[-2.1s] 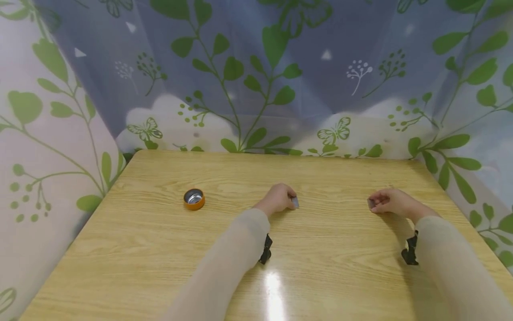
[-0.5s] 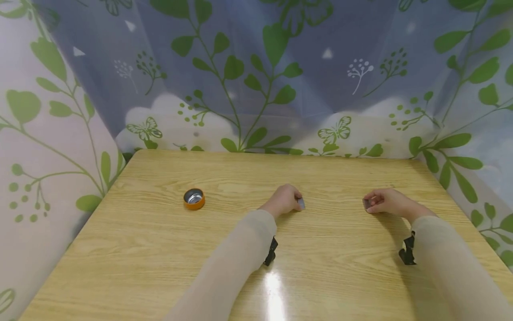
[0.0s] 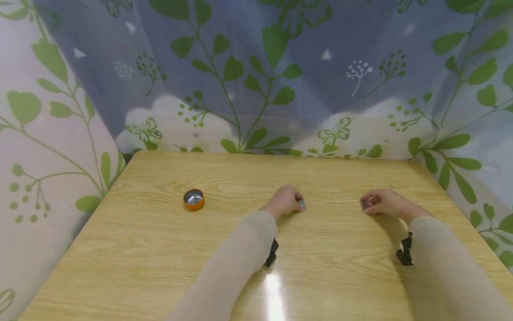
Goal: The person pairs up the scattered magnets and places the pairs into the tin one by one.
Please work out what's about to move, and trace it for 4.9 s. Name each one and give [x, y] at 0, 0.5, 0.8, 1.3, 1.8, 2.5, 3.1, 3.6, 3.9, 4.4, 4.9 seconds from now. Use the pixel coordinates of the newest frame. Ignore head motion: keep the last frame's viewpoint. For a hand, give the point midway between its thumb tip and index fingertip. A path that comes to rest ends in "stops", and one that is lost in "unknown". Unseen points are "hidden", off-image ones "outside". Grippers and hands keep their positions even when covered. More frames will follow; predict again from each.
silver rectangular magnet: [302, 205] [304, 205] [306, 205] [310, 206] [311, 207] [312, 206] [315, 207] [317, 207] [319, 207] [321, 207] [323, 208]
silver rectangular magnet: [363, 204] [360, 205] [360, 205] [356, 204] [354, 205] [348, 206] [344, 206] [343, 206] [340, 207] stops
left hand: [300, 201] [304, 201] [305, 202] [308, 203] [309, 203] [310, 203] [314, 203] [316, 204] [317, 204] [318, 205] [321, 205]
right hand: [356, 203] [354, 203] [353, 204] [349, 204] [347, 204] [341, 205] [339, 205] [338, 205] [336, 206] stops

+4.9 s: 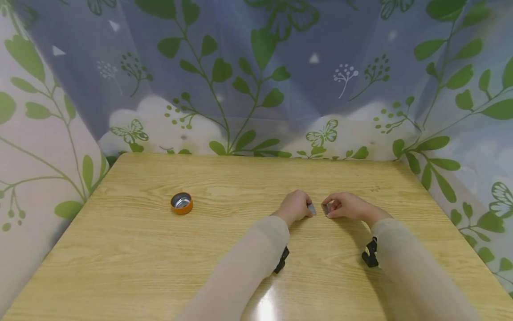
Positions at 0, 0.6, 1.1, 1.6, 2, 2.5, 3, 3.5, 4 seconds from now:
left hand: [310, 206] [311, 206] [314, 207] [316, 207] [315, 209] [315, 211] [301, 211] [281, 213] [250, 217]

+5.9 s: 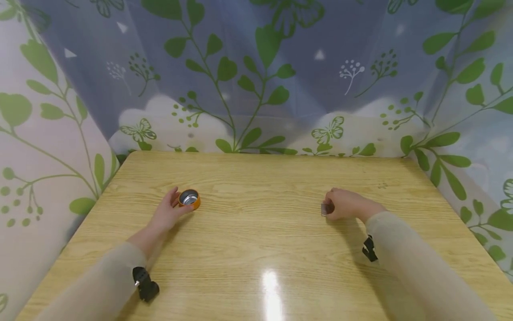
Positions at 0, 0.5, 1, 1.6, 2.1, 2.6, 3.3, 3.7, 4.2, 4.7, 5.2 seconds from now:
silver rectangular magnet: [323, 210] [325, 208] [337, 210] [345, 210] [335, 209] [324, 209] [314, 209] [307, 208] [301, 209] [293, 210] [284, 211]
silver rectangular magnet: [327, 209] [328, 209] [342, 213] [350, 214] [339, 214] [327, 216] [318, 215] [311, 214] [304, 215] [297, 216] [287, 217]
right hand: [324, 211] [324, 208] [337, 206] [345, 207] [336, 206] [326, 206] [317, 206] [311, 204] [304, 206] [298, 207] [290, 208]

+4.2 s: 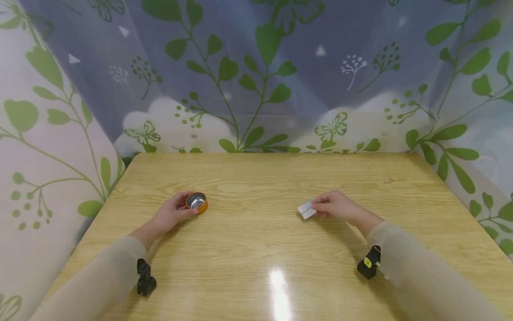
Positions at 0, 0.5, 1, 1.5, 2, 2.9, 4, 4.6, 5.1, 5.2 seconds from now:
silver rectangular magnet: [305, 207] [298, 208] [289, 209] [285, 210] [281, 210] [268, 210] [260, 210] [253, 209] [247, 209] [245, 209]
silver rectangular magnet: [309, 213] [301, 214] [292, 216] [288, 217] [284, 216] [271, 216] [264, 216] [256, 215] [250, 215] [249, 215]
right hand: [309, 204] [303, 204] [295, 206] [290, 207] [286, 207] [275, 208] [266, 207] [260, 206] [255, 206] [253, 206]

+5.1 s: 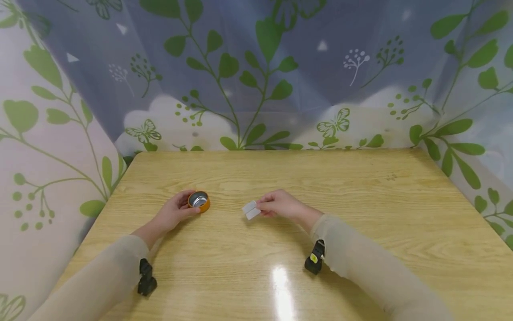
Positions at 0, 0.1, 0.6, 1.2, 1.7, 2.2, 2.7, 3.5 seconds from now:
silver rectangular magnet: [249, 207] [247, 207] [241, 207] [231, 205] [220, 198] [209, 194] [202, 197] [198, 197]
silver rectangular magnet: [252, 213] [251, 213] [245, 213] [234, 211] [223, 204] [212, 200] [204, 201] [201, 202]
right hand: [257, 204] [255, 205] [248, 205] [238, 202] [228, 197] [218, 192] [211, 194] [206, 193]

